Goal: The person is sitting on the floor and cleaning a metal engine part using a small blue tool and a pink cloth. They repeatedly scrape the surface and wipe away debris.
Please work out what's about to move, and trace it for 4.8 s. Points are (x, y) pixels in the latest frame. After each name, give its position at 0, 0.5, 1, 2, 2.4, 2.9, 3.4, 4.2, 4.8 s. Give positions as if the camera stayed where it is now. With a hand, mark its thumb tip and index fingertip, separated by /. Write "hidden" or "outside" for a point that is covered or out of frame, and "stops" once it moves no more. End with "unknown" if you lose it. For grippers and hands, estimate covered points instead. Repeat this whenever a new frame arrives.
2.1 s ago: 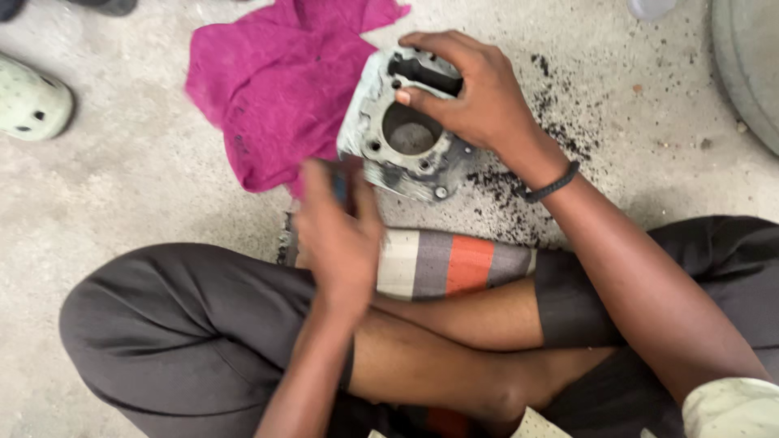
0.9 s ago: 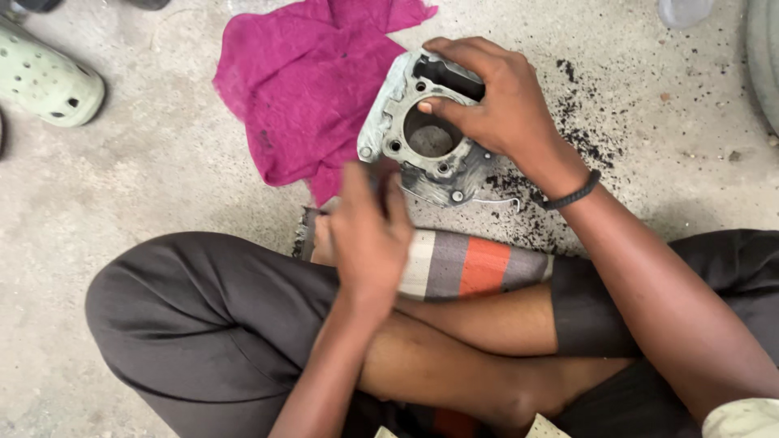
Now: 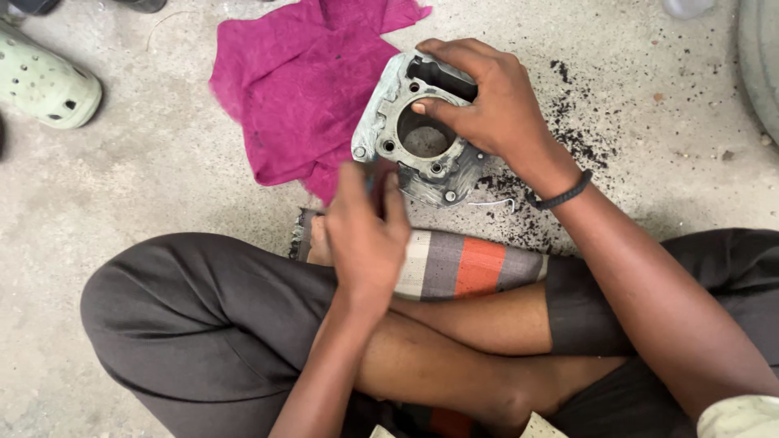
small blue tool with sandpaper: (376, 181) (363, 178) (364, 176) (360, 157) (358, 174) (351, 164) (345, 159) (347, 164) (351, 175)
left hand: (390, 174)/(374, 173) (377, 170)/(363, 166) (377, 171)/(362, 171) (367, 152)/(353, 148) (370, 164)/(354, 163) (362, 153)/(349, 153) (356, 151)/(341, 148) (355, 151)/(341, 148) (360, 163)/(346, 158)

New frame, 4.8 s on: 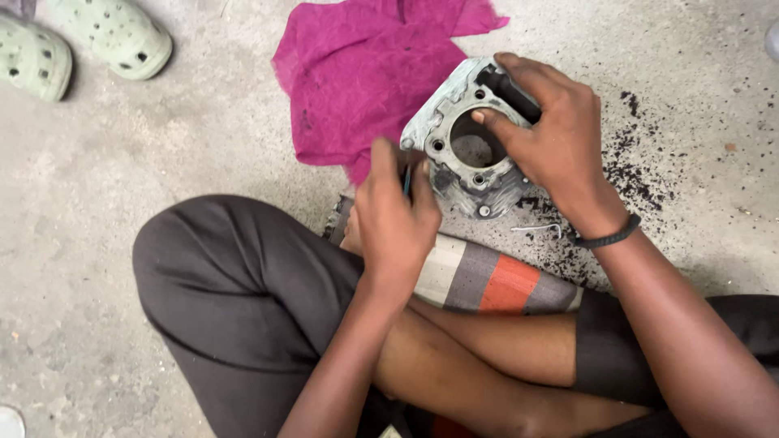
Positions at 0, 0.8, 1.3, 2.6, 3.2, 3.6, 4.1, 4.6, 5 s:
metal engine cylinder block: (473, 139) (474, 129) (491, 111) (477, 132) (474, 132) (478, 134) (476, 133) stops
small blue tool with sandpaper: (409, 173) (404, 129) hidden (405, 126) (402, 153) (400, 140) (409, 173) (404, 151) (403, 149)
left hand: (419, 162)/(407, 155) (406, 129)/(388, 125) (409, 140)/(393, 130) (411, 121)/(395, 109) (413, 142)/(395, 139) (418, 132)/(398, 129) (425, 164)/(407, 159) (417, 142)/(399, 141) (420, 135)/(400, 135)
right hand: (476, 117)/(498, 61) (487, 114)/(500, 62) (499, 92)/(517, 43) (483, 108)/(504, 55) (481, 110)/(500, 53) (477, 115)/(498, 58) (482, 110)/(506, 53) (480, 110)/(502, 55) (484, 106)/(510, 49)

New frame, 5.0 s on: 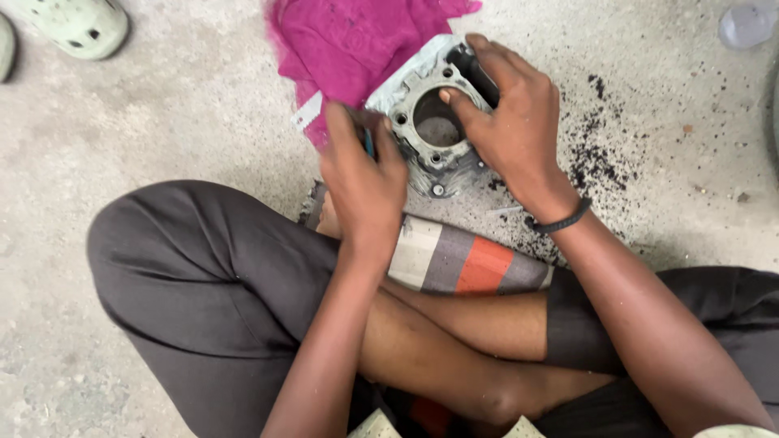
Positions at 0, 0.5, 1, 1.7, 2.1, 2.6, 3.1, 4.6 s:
small blue tool with sandpaper: (368, 136) (346, 99) (356, 23) (385, 32) (403, 41) (385, 66) (383, 30) (375, 55)
pink cloth: (349, 44) (349, 44) (362, 21) (277, 19) stops
left hand: (384, 123)/(364, 122) (364, 100)/(339, 81) (359, 47)/(354, 7) (400, 46)/(399, 35) (409, 52)/(406, 42) (396, 71)/(385, 66) (398, 36)/(383, 31) (382, 58)/(375, 53)
right hand: (446, 95)/(471, 39) (461, 102)/(498, 50) (409, 218)/(423, 160) (473, 92)/(478, 48) (454, 17)/(465, 33) (435, 20)/(453, 42) (423, 27)/(442, 47) (425, 20)/(439, 43)

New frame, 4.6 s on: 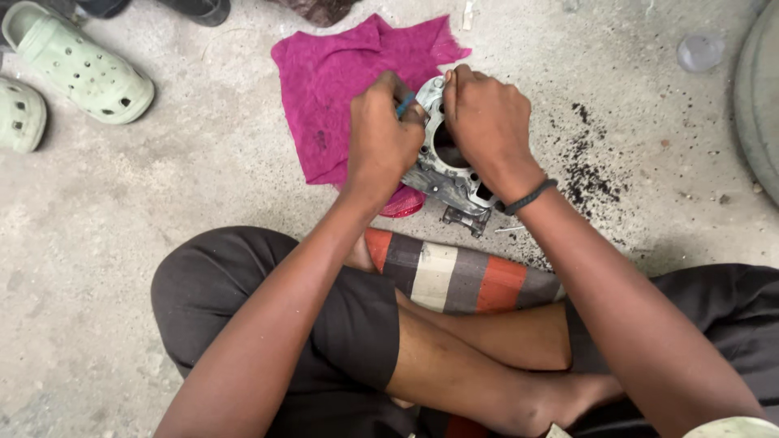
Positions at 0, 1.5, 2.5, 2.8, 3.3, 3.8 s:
small blue tool with sandpaper: (405, 105) (411, 90) (403, 106) (404, 106) (400, 89) (402, 104)
left hand: (412, 107)/(405, 103) (423, 86)/(416, 84) (411, 108)/(409, 101) (410, 108)/(405, 103) (416, 90)/(402, 88) (410, 111)/(404, 102)

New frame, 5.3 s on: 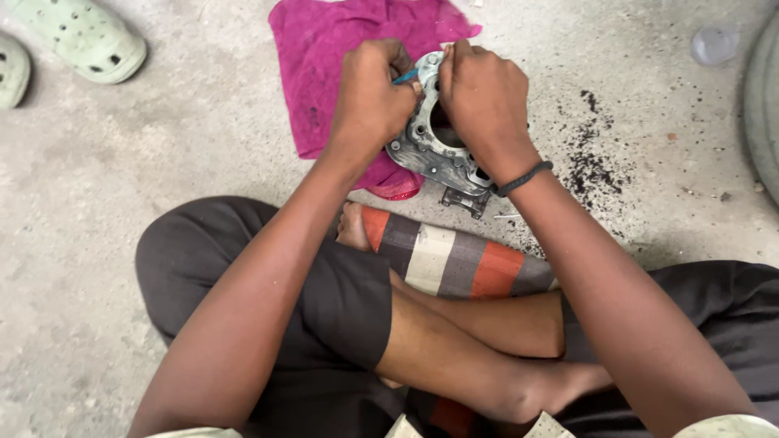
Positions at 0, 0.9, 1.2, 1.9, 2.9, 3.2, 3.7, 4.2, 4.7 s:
small blue tool with sandpaper: (405, 78) (399, 96) (393, 108) (398, 113) (393, 111) (394, 109) (400, 91) (403, 106) (403, 90)
left hand: (416, 83)/(405, 75) (408, 102)/(398, 96) (398, 113)/(391, 110) (402, 118)/(396, 106) (400, 113)/(381, 110) (401, 115)/(390, 112) (408, 96)/(401, 81) (402, 113)/(401, 101) (407, 94)/(405, 79)

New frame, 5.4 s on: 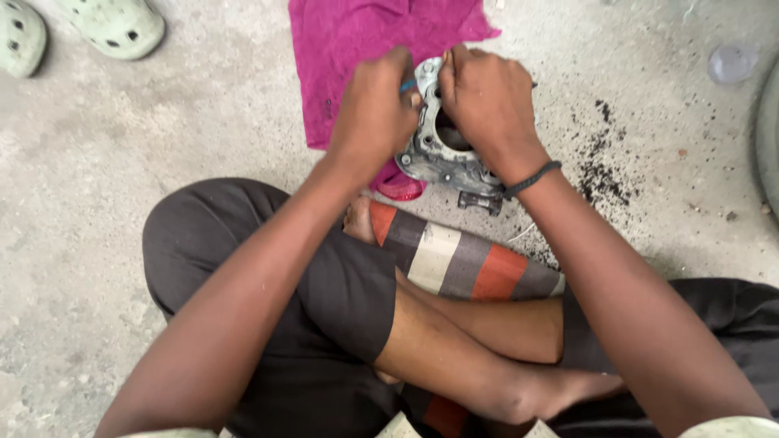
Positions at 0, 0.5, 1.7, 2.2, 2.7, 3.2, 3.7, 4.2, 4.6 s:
metal engine cylinder block: (450, 136) (451, 136) (444, 123) (455, 120) (455, 120) (455, 120) (455, 120) (455, 120) (480, 118)
small blue tool with sandpaper: (408, 86) (400, 89) (338, 37) (318, 15) (328, 6) outside (355, 12) (382, 49) (398, 70)
pink cloth: (344, 49) (344, 49) (344, 49) (390, 73) (367, 51) (394, 67) (411, 39) outside outside
left hand: (415, 92)/(406, 76) (412, 92)/(397, 82) (349, 29)/(336, 33) outside outside outside (369, 14)/outside (395, 56)/(389, 41) (414, 80)/(410, 62)
right hand: (445, 54)/(458, 70) (442, 53)/(457, 71) (444, 45)/(459, 65) (409, 34)/outside outside outside (484, 23)/(479, 17) outside (497, 101)/(553, 64)

